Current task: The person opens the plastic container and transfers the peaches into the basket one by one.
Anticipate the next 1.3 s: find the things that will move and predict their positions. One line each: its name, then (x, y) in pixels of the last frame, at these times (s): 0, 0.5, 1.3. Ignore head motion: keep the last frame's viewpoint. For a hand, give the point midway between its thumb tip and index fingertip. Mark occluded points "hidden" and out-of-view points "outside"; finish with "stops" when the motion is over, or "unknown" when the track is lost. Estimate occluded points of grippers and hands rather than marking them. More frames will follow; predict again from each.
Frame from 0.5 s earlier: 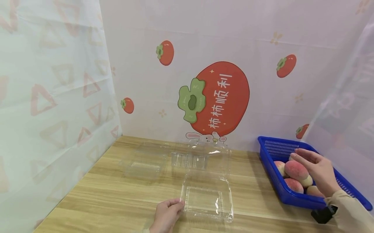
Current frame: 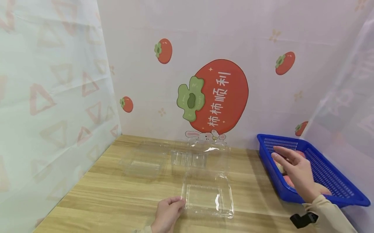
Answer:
left hand: (184, 201) (185, 200) (191, 204)
right hand: (277, 153) (252, 165) (241, 172)

